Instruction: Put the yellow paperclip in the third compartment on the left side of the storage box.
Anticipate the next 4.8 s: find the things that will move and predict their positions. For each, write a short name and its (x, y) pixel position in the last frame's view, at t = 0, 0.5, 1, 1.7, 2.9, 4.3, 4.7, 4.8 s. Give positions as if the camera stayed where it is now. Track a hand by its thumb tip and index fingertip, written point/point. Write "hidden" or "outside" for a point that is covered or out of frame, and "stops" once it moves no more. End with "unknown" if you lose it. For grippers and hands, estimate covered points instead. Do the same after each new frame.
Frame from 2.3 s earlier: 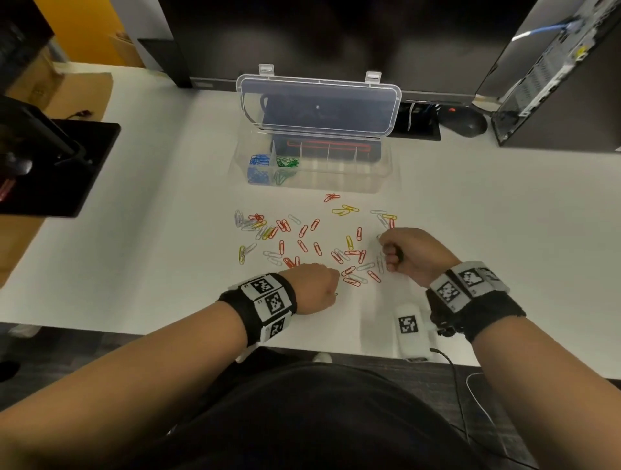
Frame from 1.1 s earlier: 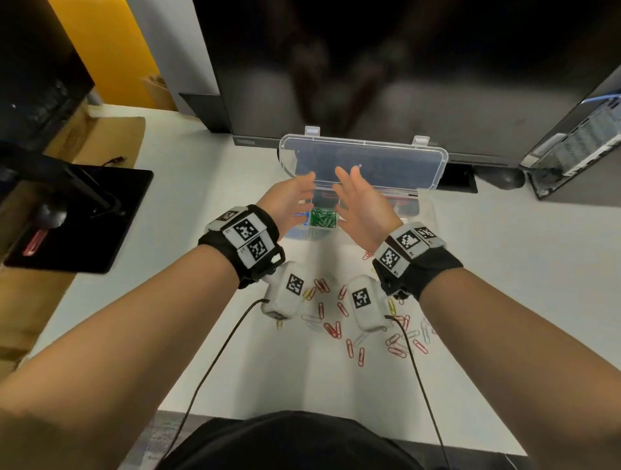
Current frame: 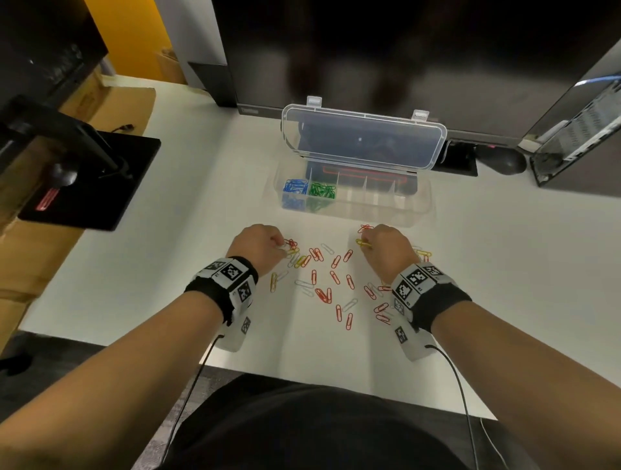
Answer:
bunch of yellow paperclips: (363, 242) (361, 249) hidden hidden (416, 227) (469, 241) hidden hidden
left hand: (280, 247)/(282, 243) (286, 243)/(287, 247) (255, 262)/(252, 266) (255, 264)/(253, 268) (317, 245)/(311, 249) (377, 251)/(379, 245) (380, 251)/(380, 262) (369, 249)/(370, 256)
right hand: (367, 240)/(364, 238) (368, 249)/(363, 246) (361, 249)/(355, 243) (358, 248)/(351, 247) (421, 230)/(419, 238) (466, 224)/(462, 224) (428, 257)/(426, 263) (424, 252)/(426, 256)

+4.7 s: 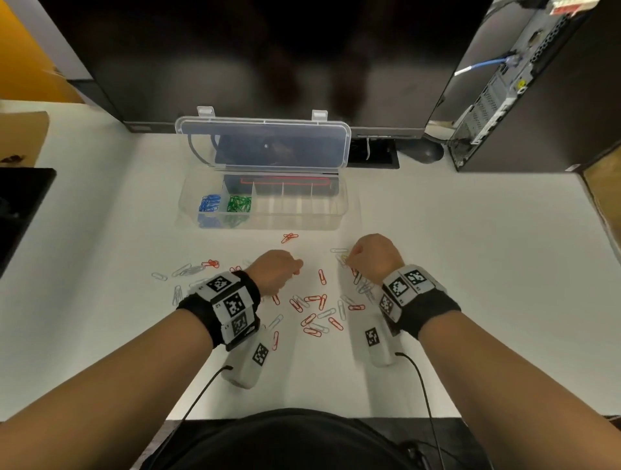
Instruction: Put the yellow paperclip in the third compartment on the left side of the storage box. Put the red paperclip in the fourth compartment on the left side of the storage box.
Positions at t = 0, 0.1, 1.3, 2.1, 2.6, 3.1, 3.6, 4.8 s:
bunch of yellow paperclips: hidden hidden (298, 205) (267, 203) stops
left hand: (300, 261)/(298, 273) (287, 260)/(286, 268) (245, 151)/(256, 169) (259, 238)/(268, 232) (277, 242)/(271, 250) (187, 261)/(183, 260) (225, 267)/(243, 263) (197, 248)/(197, 249)
right hand: (353, 258)/(354, 264) (346, 254)/(348, 258) (279, 194)/(278, 194) (284, 237)/(286, 230) (311, 253)/(304, 258) (267, 268)/(278, 265) (268, 269)/(270, 269) (270, 250)/(272, 255)

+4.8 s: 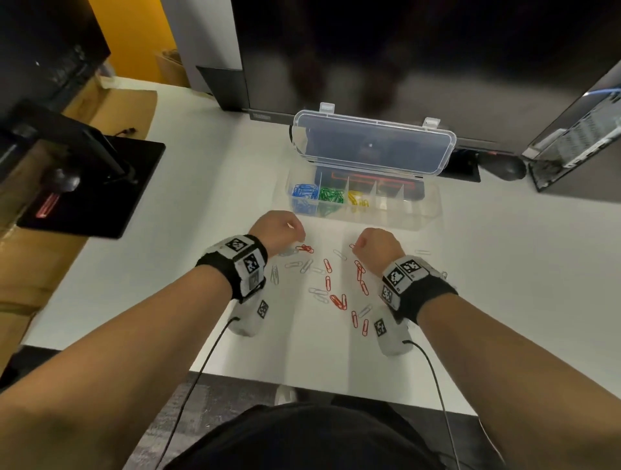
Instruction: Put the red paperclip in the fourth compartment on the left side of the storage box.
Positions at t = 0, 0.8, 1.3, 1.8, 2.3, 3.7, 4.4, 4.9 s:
bunch of red paperclips: hidden hidden (382, 250) (394, 247) (405, 244) hidden hidden hidden
bunch of red paperclips: hidden (292, 221) (307, 223) (323, 224) (338, 226) hidden hidden hidden
left hand: (301, 232)/(302, 233) (287, 224)/(296, 225) (294, 227)/(294, 236) (310, 234)/(302, 237) (351, 217)/(347, 217) (341, 303)/(340, 301) (325, 267)/(317, 277) (325, 275)/(325, 272)
right hand: (360, 244)/(359, 249) (333, 263)/(332, 264) (381, 251)/(381, 243) (361, 263)/(362, 268) (397, 233)/(398, 232) (368, 287)/(366, 287) (369, 282)/(366, 273) (371, 292)/(370, 289)

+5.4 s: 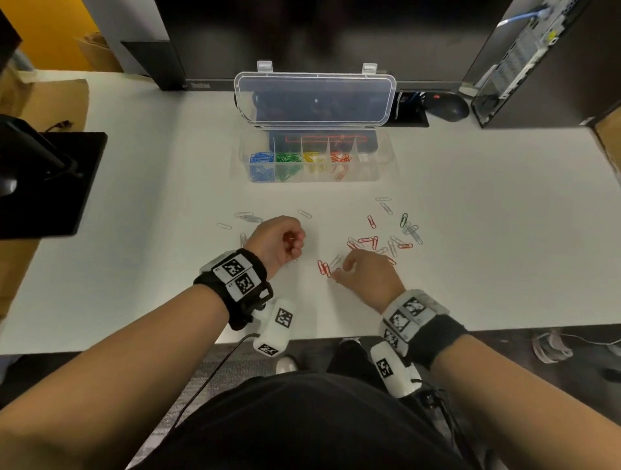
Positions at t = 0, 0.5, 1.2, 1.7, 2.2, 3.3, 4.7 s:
left hand: (301, 228)/(298, 228) (321, 262)/(318, 264) (321, 229)/(316, 226) (347, 214)/(348, 217) (368, 219)/(351, 231) (344, 216)/(345, 214) (353, 243)/(348, 237)
right hand: (338, 268)/(346, 270) (353, 274)/(351, 272) (397, 233)/(394, 236) (367, 223)/(375, 228) (395, 197)/(394, 198) (443, 212)/(444, 217) (396, 252)/(394, 255)

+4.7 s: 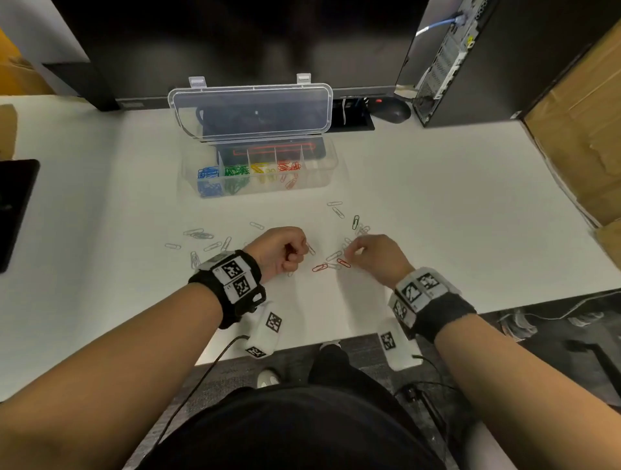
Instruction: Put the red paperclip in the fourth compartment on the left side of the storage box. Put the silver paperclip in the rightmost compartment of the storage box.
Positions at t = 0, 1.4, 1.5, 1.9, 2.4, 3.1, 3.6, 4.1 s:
bunch of red paperclips: hidden (340, 179) (338, 179) (331, 182) (311, 142) hidden hidden hidden
dark green paperclip: (355, 222) (355, 222) (355, 222) (355, 222) (355, 222) (355, 222) (341, 217) (301, 218)
left hand: (301, 251)/(295, 246) (285, 197)/(274, 195) (279, 189)/(270, 194) (291, 194)/(291, 191) (289, 146)/(284, 151) (261, 200)/(267, 201) (193, 260)/(178, 242) (212, 235)/(214, 240)
right hand: (348, 254)/(346, 258) (336, 173)/(340, 176) (338, 171)/(342, 172) (325, 166)/(323, 168) (309, 113)/(302, 125) (367, 193)/(362, 197) (348, 220)/(348, 218) (311, 218)/(309, 210)

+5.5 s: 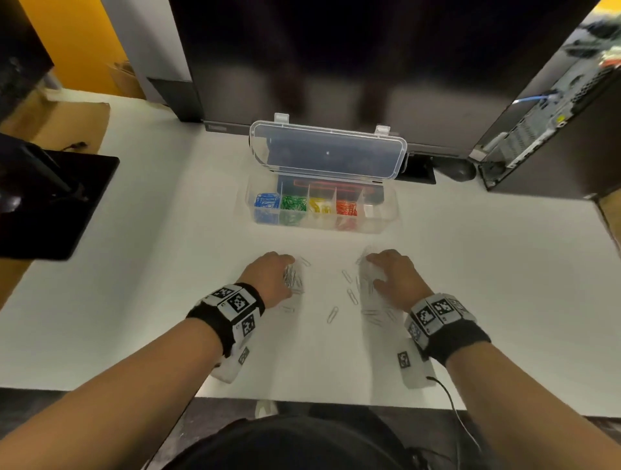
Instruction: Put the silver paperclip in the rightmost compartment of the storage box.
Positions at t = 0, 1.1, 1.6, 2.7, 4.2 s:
bunch of silver paperclips: hidden (329, 288) (328, 274) (372, 214) (372, 214)
left hand: (290, 291)/(292, 257) (323, 311)/(321, 266) (320, 271)/(321, 271) (370, 194)/(380, 190) (296, 257)/(297, 262)
right hand: (379, 282)/(367, 257) (338, 313)/(335, 270) (342, 277)/(341, 285) (412, 208)/(402, 200) (340, 266)/(335, 268)

